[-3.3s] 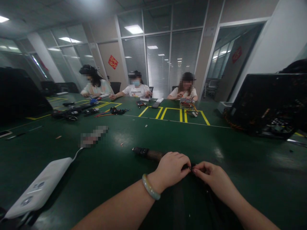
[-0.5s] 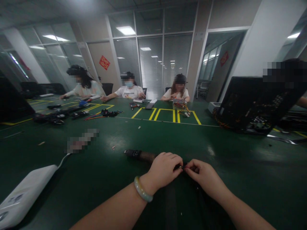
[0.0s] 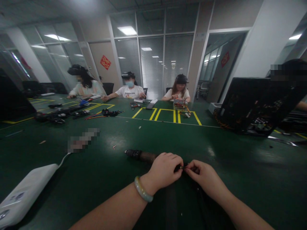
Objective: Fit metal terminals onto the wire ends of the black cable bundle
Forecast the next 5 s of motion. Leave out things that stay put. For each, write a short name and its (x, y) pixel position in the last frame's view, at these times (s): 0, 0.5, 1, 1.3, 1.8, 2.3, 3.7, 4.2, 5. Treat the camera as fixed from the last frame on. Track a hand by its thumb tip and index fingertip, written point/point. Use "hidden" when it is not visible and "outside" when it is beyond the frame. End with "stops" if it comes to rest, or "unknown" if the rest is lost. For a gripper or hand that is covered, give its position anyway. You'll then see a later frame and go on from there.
black cylindrical tool with attached cable: (155, 158) (155, 158) (155, 159) (156, 159) (154, 162) (156, 162) stops

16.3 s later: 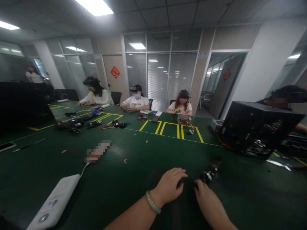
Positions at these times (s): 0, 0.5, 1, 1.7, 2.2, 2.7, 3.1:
black cylindrical tool with attached cable: (209, 174) (170, 169) (170, 169) (162, 170) (160, 169) stops
left hand: (184, 186)/(189, 178) (185, 185)/(184, 166) (185, 184)/(181, 167) (174, 181)/(176, 167) (180, 179)/(180, 176) (180, 181)/(181, 179) (181, 179)/(182, 179)

